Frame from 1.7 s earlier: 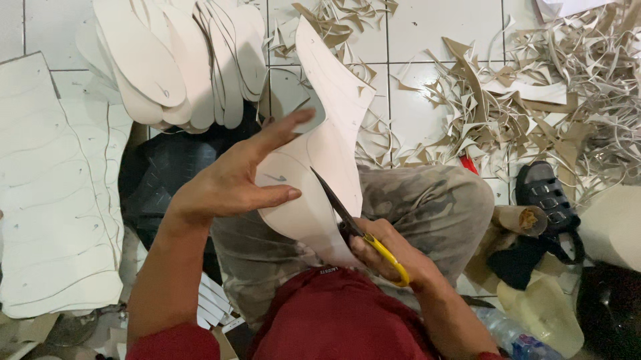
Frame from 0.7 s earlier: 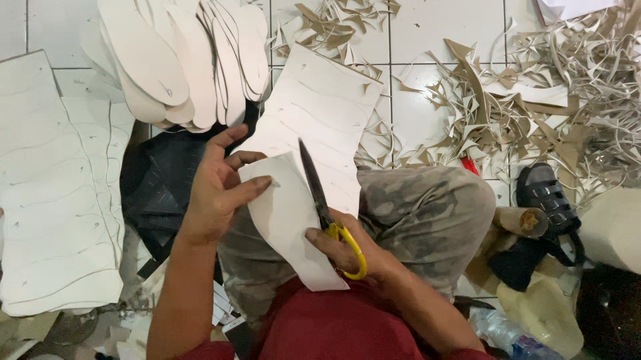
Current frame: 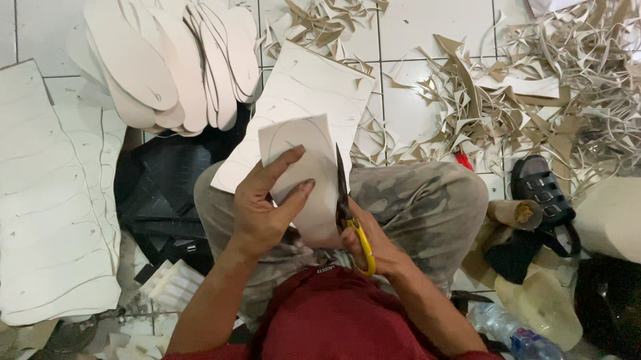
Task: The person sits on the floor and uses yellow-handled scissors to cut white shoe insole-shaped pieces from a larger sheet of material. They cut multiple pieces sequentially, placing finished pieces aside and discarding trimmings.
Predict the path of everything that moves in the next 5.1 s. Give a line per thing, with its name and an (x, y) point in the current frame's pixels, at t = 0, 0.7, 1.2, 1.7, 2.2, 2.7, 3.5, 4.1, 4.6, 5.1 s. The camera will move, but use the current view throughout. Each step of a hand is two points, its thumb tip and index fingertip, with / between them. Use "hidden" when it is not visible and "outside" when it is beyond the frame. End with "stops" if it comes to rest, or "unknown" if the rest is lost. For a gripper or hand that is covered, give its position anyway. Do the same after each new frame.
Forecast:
yellow-handled scissors: (349, 214) (353, 212) (353, 206) (358, 205) (362, 204) (368, 207) (383, 189) (363, 205) (368, 205) (368, 208)
white insole piece: (304, 185) (303, 187) (310, 199) (308, 201) (304, 204) (292, 209) (330, 168) (285, 139) (289, 134) (282, 123)
left hand: (311, 186)/(299, 151) (310, 186)/(302, 149) (316, 192)/(310, 155) (312, 197)/(312, 159) (309, 202)/(317, 165) (300, 201)/(311, 172) (352, 207)/(349, 180) (355, 174)/(341, 151) (354, 177)/(342, 152) (337, 178)/(314, 133)
right hand: (340, 223)/(319, 187) (350, 216)/(346, 228) (346, 219)/(332, 196) (352, 213)/(341, 201) (359, 209)/(348, 213) (364, 216)/(373, 222) (369, 197)/(365, 204) (342, 218)/(338, 191) (363, 213)/(347, 214) (367, 211)/(353, 215)

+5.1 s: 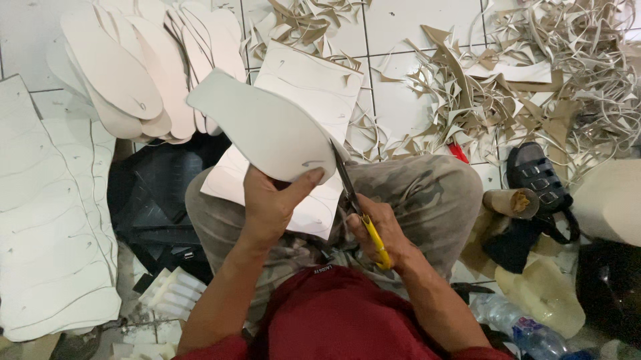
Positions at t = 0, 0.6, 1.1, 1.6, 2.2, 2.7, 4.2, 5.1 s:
yellow-handled scissors: (359, 207) (360, 209) (360, 211) (354, 212) (357, 212) (353, 219) (349, 208) (350, 206)
white insole piece: (263, 127) (254, 122) (254, 120) (257, 127) (265, 134) (265, 145) (290, 167) (316, 193)
left hand: (323, 180)/(297, 135) (299, 172)/(266, 131) (293, 173)/(264, 127) (295, 174)/(270, 132) (295, 183)/(280, 138) (287, 170)/(266, 123) (288, 171)/(286, 143) (314, 184)/(302, 143)
right hand: (357, 210)/(344, 215) (356, 212)/(342, 196) (358, 220)/(350, 222) (348, 224)/(343, 219) (353, 221)/(354, 223) (345, 230)/(354, 230) (346, 215)/(340, 219) (337, 224)/(327, 207)

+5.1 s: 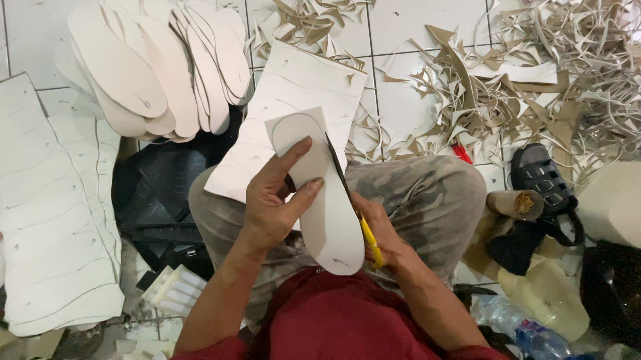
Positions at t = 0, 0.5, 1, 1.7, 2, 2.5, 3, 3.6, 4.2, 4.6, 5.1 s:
yellow-handled scissors: (354, 205) (352, 208) (355, 203) (361, 201) (365, 204) (368, 208) (381, 196) (355, 205) (357, 203) (362, 203) (363, 198)
white insole piece: (319, 192) (320, 200) (322, 204) (316, 211) (306, 215) (285, 216) (281, 189) (293, 150) (284, 157) (286, 152) (264, 152)
left hand: (317, 183)/(306, 141) (316, 178)/(303, 141) (324, 193)/(316, 154) (323, 200)/(327, 162) (314, 201)/(324, 164) (297, 205)/(316, 172) (285, 184)/(264, 128) (321, 173)/(304, 139) (345, 163)/(321, 141) (342, 163)/(323, 140) (340, 174)/(325, 150)
right hand: (340, 223)/(330, 206) (338, 231)/(333, 211) (354, 210)/(336, 196) (358, 207)/(350, 211) (358, 210)/(358, 216) (363, 220)/(373, 223) (376, 203)/(378, 214) (341, 214)/(334, 190) (346, 216)/(341, 186) (357, 212)/(341, 208) (355, 209)/(336, 201)

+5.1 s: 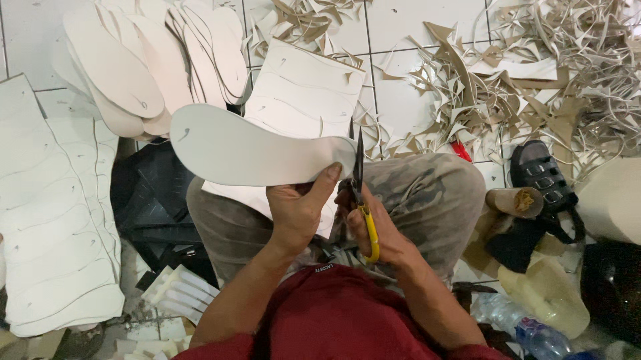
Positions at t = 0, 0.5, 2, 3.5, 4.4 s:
yellow-handled scissors: (361, 197) (363, 201) (352, 202) (357, 208) (397, 199)
white insole piece: (260, 152) (266, 139) (258, 120) (262, 120) (180, 45)
left hand: (337, 173)/(321, 150) (332, 175)/(317, 147) (328, 168)/(311, 139) (318, 179)/(306, 147) (176, 89)/(139, 80)
right hand: (353, 208)/(333, 201) (360, 208)/(344, 215) (347, 215)/(341, 209) (352, 217)/(355, 220) (391, 197)/(391, 218)

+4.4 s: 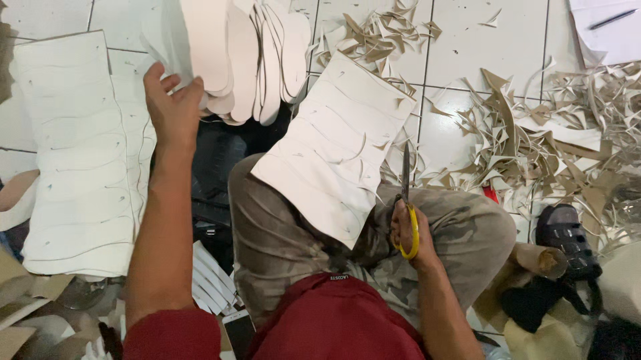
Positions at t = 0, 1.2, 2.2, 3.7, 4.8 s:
yellow-handled scissors: (407, 205) (358, 249) (354, 239) (353, 233) (338, 225)
white sheet with traced insole outlines: (335, 148) (297, 94) (301, 134) (318, 139) (334, 138)
white insole piece: (205, 35) (142, 45) stops
white insole piece: hidden hidden hidden (268, 151) (281, 169)
left hand: (197, 78)/(160, 66) (295, 157)/(282, 106) (289, 179)/(280, 128) (290, 184)/(293, 137) (295, 194)/(294, 137)
right hand: (401, 202)/(399, 223) (348, 255)/(348, 258) (341, 247)/(337, 231) (352, 239)/(360, 257) (335, 231)/(323, 244)

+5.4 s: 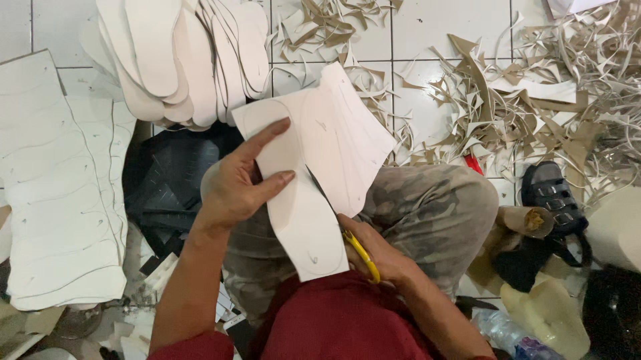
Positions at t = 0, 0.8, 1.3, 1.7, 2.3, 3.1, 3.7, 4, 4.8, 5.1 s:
yellow-handled scissors: (343, 227) (350, 246) (330, 206) (328, 208) (306, 192) (323, 192) (336, 205) (342, 211) (348, 207) (352, 210)
white sheet with traced insole outlines: (346, 137) (344, 136) (337, 121) (329, 116) (318, 116) stops
white insole piece: (292, 190) (302, 201) (309, 213) (303, 217) (296, 214) (311, 218) (319, 225) (302, 206) (300, 217) (293, 218)
left hand: (288, 171)/(279, 115) (294, 176)/(291, 134) (296, 183)/(279, 132) (293, 195)/(284, 155) (273, 189)/(265, 169) (297, 187)/(282, 154) (311, 195)/(305, 162) (306, 192)/(301, 159) (311, 201)/(313, 169) (307, 201)/(314, 170)
right hand: (335, 237)/(330, 235) (327, 258)/(309, 240) (324, 248)/(307, 233) (330, 238)/(318, 228) (307, 225)/(309, 226) (319, 233)/(317, 221) (322, 227)/(316, 208) (335, 218)/(327, 214) (345, 213)/(334, 217) (343, 216)/(345, 223)

